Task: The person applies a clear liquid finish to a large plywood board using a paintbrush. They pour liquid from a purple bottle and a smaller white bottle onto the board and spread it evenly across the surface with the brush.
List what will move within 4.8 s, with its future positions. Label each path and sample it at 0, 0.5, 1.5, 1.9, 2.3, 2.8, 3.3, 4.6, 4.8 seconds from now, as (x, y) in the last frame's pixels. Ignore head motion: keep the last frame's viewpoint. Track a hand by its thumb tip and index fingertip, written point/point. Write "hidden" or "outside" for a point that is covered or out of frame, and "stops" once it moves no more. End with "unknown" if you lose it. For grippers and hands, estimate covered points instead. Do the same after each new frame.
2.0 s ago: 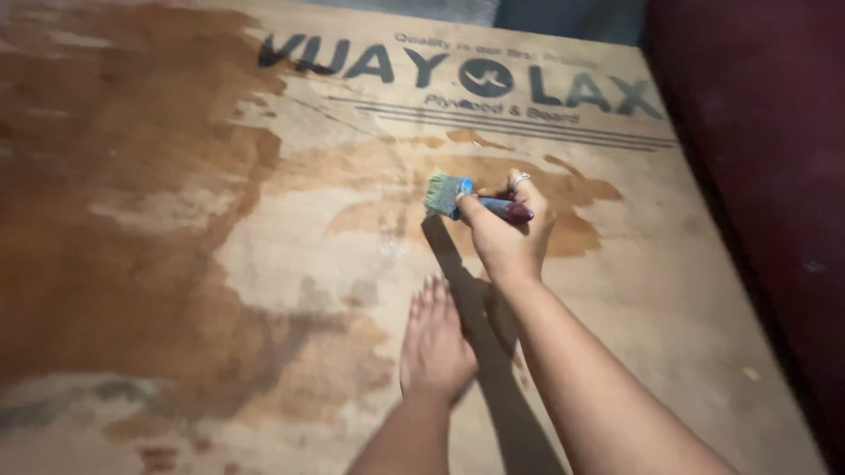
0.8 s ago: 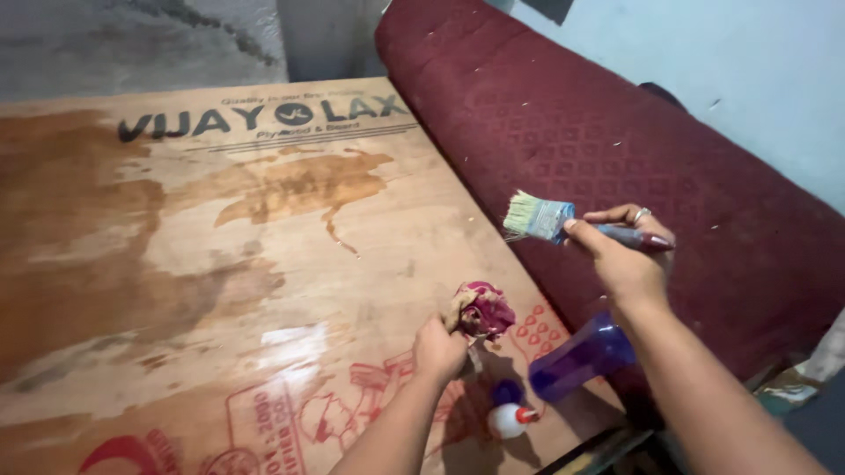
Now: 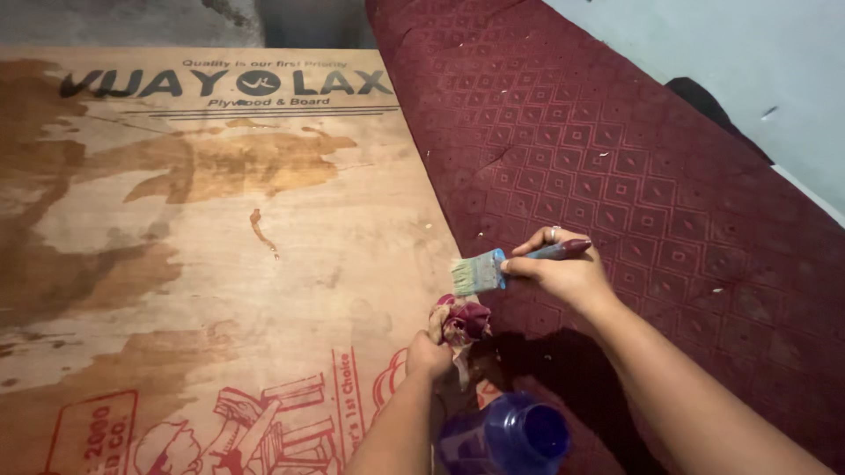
paintbrush with blue band and maroon handle: (512, 265) (521, 269) (307, 392) (278, 350) (220, 367) (113, 361) (136, 247) (239, 132) (225, 129)
left hand: (445, 346)/(433, 341) (382, 334)/(373, 322) outside/(84, 473) (118, 442)/(113, 428) (113, 412)/(111, 399) (34, 382)/(39, 365) (34, 342)/(32, 329) (156, 172)/(130, 159) (155, 172)/(131, 161)
right hand: (507, 264)/(519, 257) (514, 268)/(525, 259) (296, 392)/(325, 373) (263, 350)/(285, 329) (206, 365)/(223, 357) (109, 353)/(129, 348) (136, 239)/(153, 236) (252, 127)/(256, 126) (236, 125)/(242, 126)

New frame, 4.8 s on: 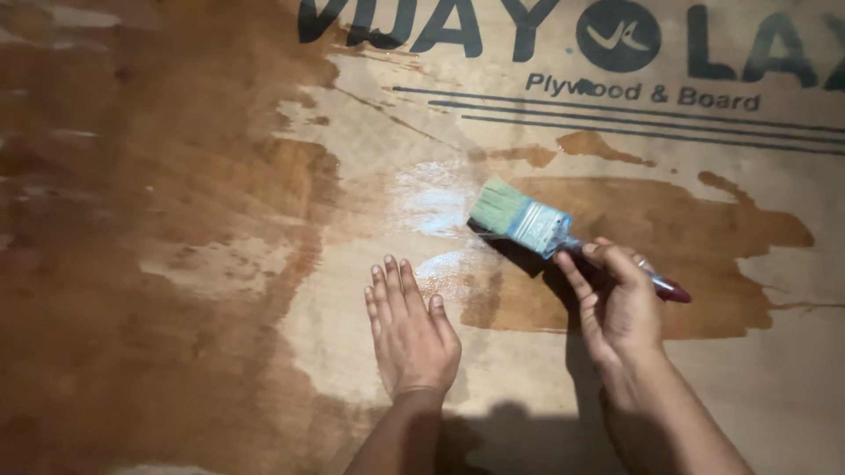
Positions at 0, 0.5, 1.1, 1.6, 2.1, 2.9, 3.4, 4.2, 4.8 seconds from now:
paintbrush with blue band and maroon handle: (569, 241) (659, 216) (610, 131) (474, 162) (443, 169) (538, 161) (432, 184) (366, 216) (524, 245)
left hand: (435, 301)/(400, 264) (410, 285)/(389, 250) (417, 279)/(397, 238) (417, 298)/(398, 253) (415, 300)/(400, 263) (414, 289)/(395, 248) (417, 295)/(396, 251) (421, 300)/(404, 260) (411, 278)/(393, 236)
right hand: (599, 248)/(608, 249) (666, 215)/(705, 218) (610, 136)/(623, 130) (462, 166)/(482, 163) (442, 191)/(425, 166) (537, 174)/(537, 157) (422, 200)/(438, 199) (362, 247)/(356, 234) (514, 259)/(532, 256)

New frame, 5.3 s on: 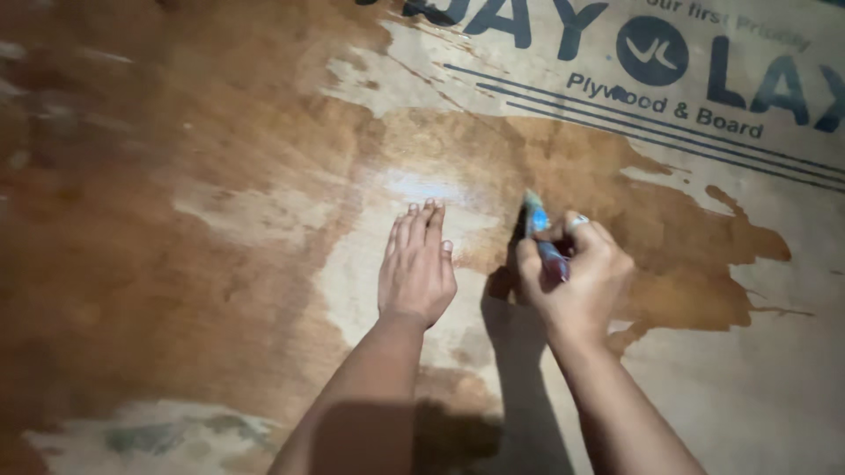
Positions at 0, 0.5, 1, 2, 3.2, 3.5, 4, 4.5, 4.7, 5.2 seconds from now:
paintbrush with blue band and maroon handle: (543, 234) (405, 263) (357, 281) (504, 311) (604, 362) (797, 394) (691, 376) (696, 389) (681, 384) (660, 356)
left hand: (447, 251)/(438, 207) (328, 319)/(296, 280) (320, 331)/(299, 308) (306, 333)/(284, 311) (480, 310)/(462, 283) (482, 316)/(462, 291) (501, 361)/(478, 312) (504, 374)/(480, 329) (504, 374)/(483, 336) (505, 371)/(491, 341)
right hand: (531, 243)/(549, 242) (391, 274)/(408, 262) (359, 295)/(374, 285) (499, 308)/(517, 305) (596, 376)/(610, 377) (781, 398)/(799, 405) (685, 387)/(695, 393) (682, 411)/(685, 404) (671, 388)/(676, 387) (646, 361)/(659, 357)

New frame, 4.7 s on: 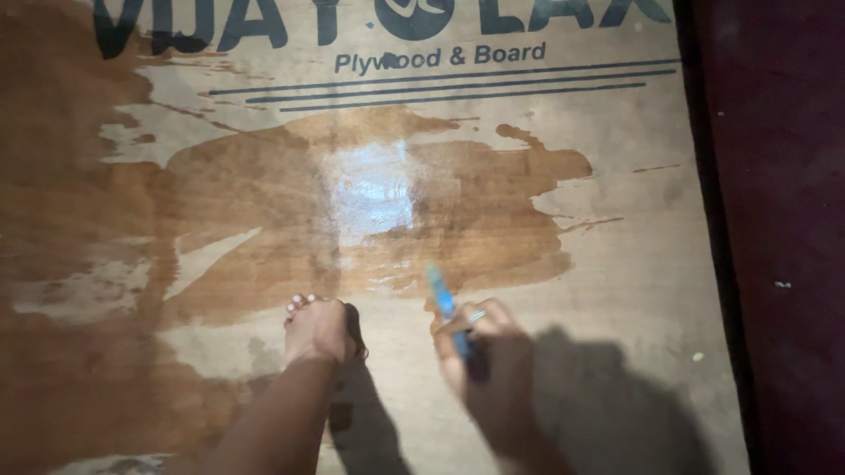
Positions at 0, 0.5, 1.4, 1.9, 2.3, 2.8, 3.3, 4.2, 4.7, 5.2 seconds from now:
paintbrush with blue band and maroon handle: (453, 321) (439, 299) (442, 304) (481, 273) (468, 264) (490, 280) (636, 197) (491, 35) outside outside
left hand: (359, 354)/(336, 324) (362, 350)/(346, 326) (348, 341)/(328, 320) (343, 326)/(328, 309) (336, 333)/(322, 306) (358, 358)/(335, 317) (360, 273)/(362, 275) (356, 73)/(258, 16) (334, 68)/outside (299, 35)/outside
right hand: (443, 328)/(449, 326) (429, 308)/(436, 301) (428, 322)/(440, 315) (474, 277)/(486, 277) (470, 269)/(484, 263) (494, 280)/(505, 276) (626, 198)/(639, 199) (489, 29)/(506, 24) outside outside

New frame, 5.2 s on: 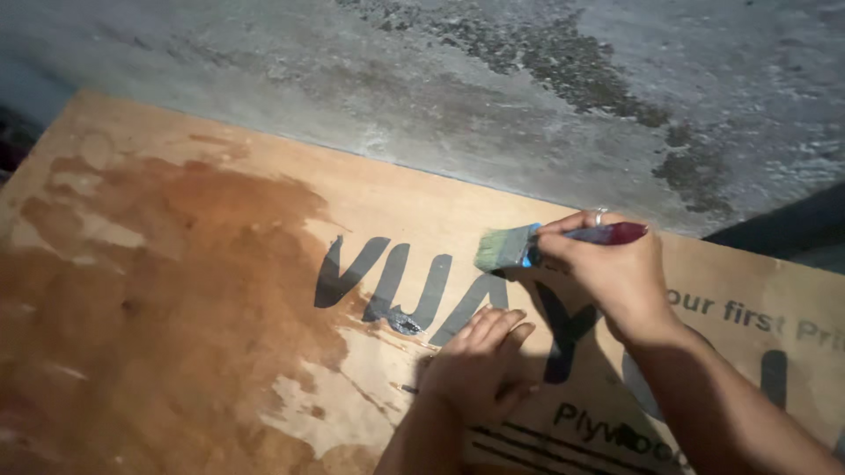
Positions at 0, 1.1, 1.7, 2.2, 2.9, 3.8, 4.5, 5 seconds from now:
paintbrush with blue band and maroon handle: (552, 243) (649, 247) (705, 273) (582, 263) (693, 302) (765, 310) (597, 291) (576, 329)
left hand: (533, 389)/(527, 325) (531, 371)/(530, 317) (527, 374)/(528, 318) (528, 383)/(527, 328) (523, 375)/(528, 320) (531, 374)/(533, 321) (519, 370)/(525, 321) (511, 373)/(515, 326)
right hand: (547, 238)/(548, 232) (644, 247)/(644, 242) (692, 266)/(720, 278) (587, 262)/(600, 272) (678, 305)/(696, 303) (758, 314)/(773, 316) (589, 297)/(600, 297) (562, 335)/(569, 328)

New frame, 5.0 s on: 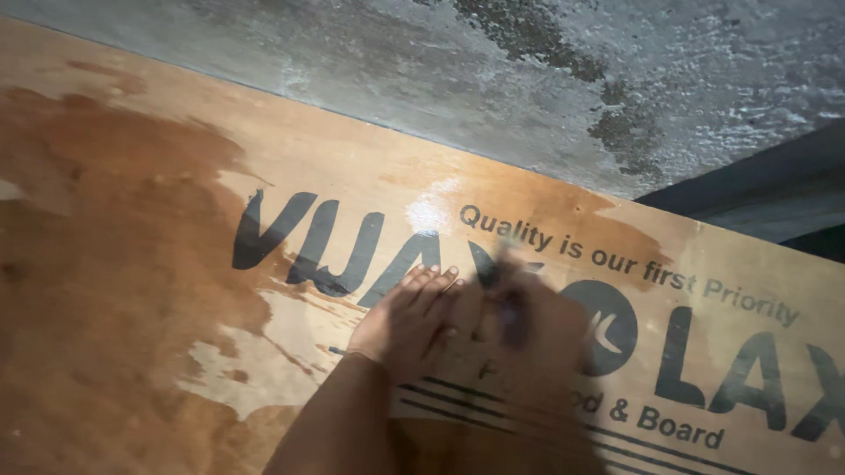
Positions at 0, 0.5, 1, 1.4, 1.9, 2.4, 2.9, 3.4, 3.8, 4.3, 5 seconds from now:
paintbrush with blue band and maroon handle: (510, 288) (697, 324) (492, 279) (698, 313) (532, 312) (442, 325) (409, 313) (413, 307) (266, 254) (305, 255) (339, 213)
left hand: (445, 334)/(452, 286) (449, 331)/(456, 286) (441, 337)/(445, 288) (446, 320)/(454, 272) (443, 326)/(451, 279) (443, 316)/(450, 263) (443, 310)/(432, 252) (438, 293)/(442, 259) (282, 266)/(273, 240) (336, 258)/(314, 254) (367, 219)/(349, 215)
right hand: (496, 293)/(503, 287) (693, 325)/(691, 313) (471, 295)/(484, 286) (685, 317)/(701, 332) (516, 326)/(528, 308) (439, 350)/(436, 322) (524, 298)/(561, 271) (518, 296)/(560, 270) (509, 302)/(551, 273) (507, 306)/(550, 276) (503, 308)/(548, 281)

